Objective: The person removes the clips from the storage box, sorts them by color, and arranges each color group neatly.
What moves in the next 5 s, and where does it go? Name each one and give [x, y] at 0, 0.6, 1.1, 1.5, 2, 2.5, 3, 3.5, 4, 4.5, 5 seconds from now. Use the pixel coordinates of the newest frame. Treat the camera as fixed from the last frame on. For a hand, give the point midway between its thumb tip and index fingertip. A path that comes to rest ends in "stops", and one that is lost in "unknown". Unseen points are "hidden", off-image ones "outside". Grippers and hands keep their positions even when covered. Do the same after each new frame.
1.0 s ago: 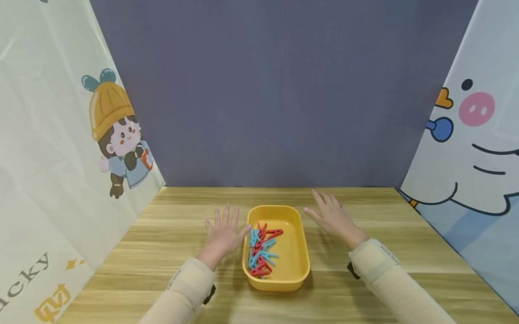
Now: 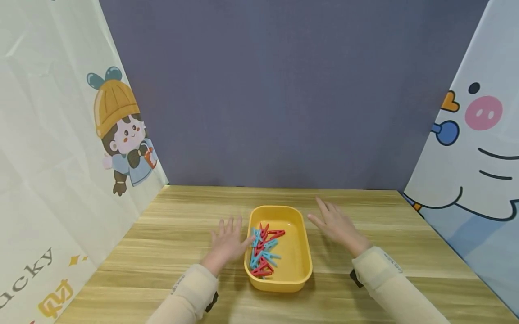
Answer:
yellow plastic storage box: [278, 248] [278, 248] [278, 248] [278, 248] [278, 248] [277, 250] [275, 250] [270, 252] [266, 253] [263, 254] [256, 256]
left hand: [248, 227] [249, 229] [251, 239] [253, 247] [253, 247] [252, 248] [249, 248] [244, 250] [239, 252] [236, 253] [231, 255]
right hand: [316, 207] [316, 210] [314, 213] [313, 214] [312, 215] [308, 218] [304, 220] [293, 222] [283, 225] [274, 228] [263, 233]

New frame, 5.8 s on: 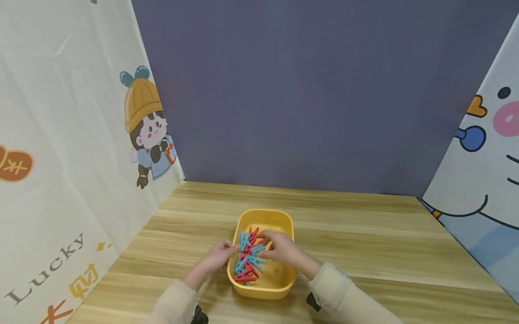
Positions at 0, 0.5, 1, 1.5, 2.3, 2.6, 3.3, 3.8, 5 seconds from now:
red plastic clip: [245, 279] [245, 279] [245, 279] [245, 279] [241, 274] [243, 273] [249, 265] [254, 264] [271, 246]
right hand: [259, 249] [249, 259] [242, 269] [239, 276] [240, 281] [243, 280] [246, 273] [247, 274] [262, 253]

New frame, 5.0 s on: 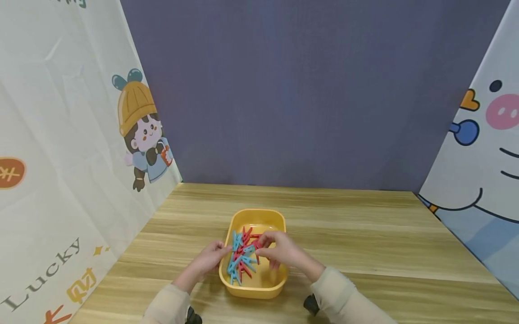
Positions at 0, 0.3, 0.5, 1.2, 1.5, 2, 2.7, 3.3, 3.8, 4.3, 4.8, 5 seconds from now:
red plastic clip: [258, 247] [266, 233] [273, 227] [290, 220] [294, 219] [301, 222] [305, 230] [303, 238] [302, 241] stops
right hand: [259, 252] [268, 238] [273, 230] [291, 219] [296, 218] [304, 221] [308, 229] [304, 239] [303, 242] [304, 241] [308, 233] [307, 230]

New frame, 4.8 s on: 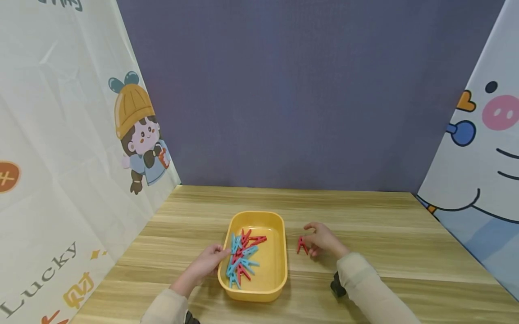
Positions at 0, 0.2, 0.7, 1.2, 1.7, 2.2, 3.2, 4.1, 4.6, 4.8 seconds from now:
right hand: [306, 235] [306, 232] [300, 223] [297, 219] [292, 216] [278, 218] [247, 246] [238, 275] [243, 280] [243, 282]

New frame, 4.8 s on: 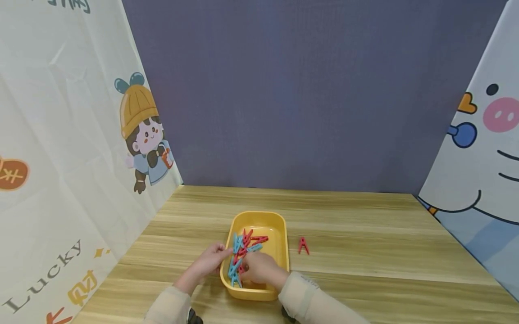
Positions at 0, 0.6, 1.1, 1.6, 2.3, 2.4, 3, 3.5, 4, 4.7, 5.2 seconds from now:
red plastic clip: [241, 271] [240, 275] [243, 272] [265, 245] [291, 231] [295, 228] [310, 230] [314, 235] [316, 239] [316, 242] [316, 244]
right hand: [246, 281] [243, 279] [246, 272] [265, 243] [292, 229] [296, 227] [311, 228] [317, 233] [318, 237] [318, 242] [317, 242]

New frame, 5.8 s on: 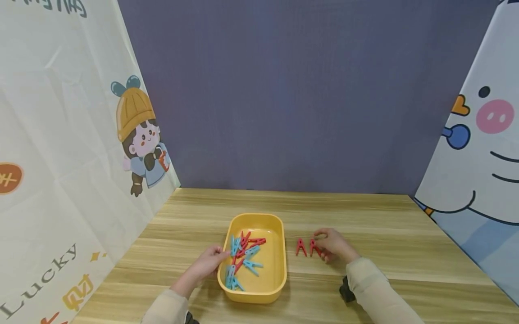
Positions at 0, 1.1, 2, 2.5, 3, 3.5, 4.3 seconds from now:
right hand: [317, 241] [277, 224] [253, 240] [245, 254] [238, 265] [236, 270] [237, 286]

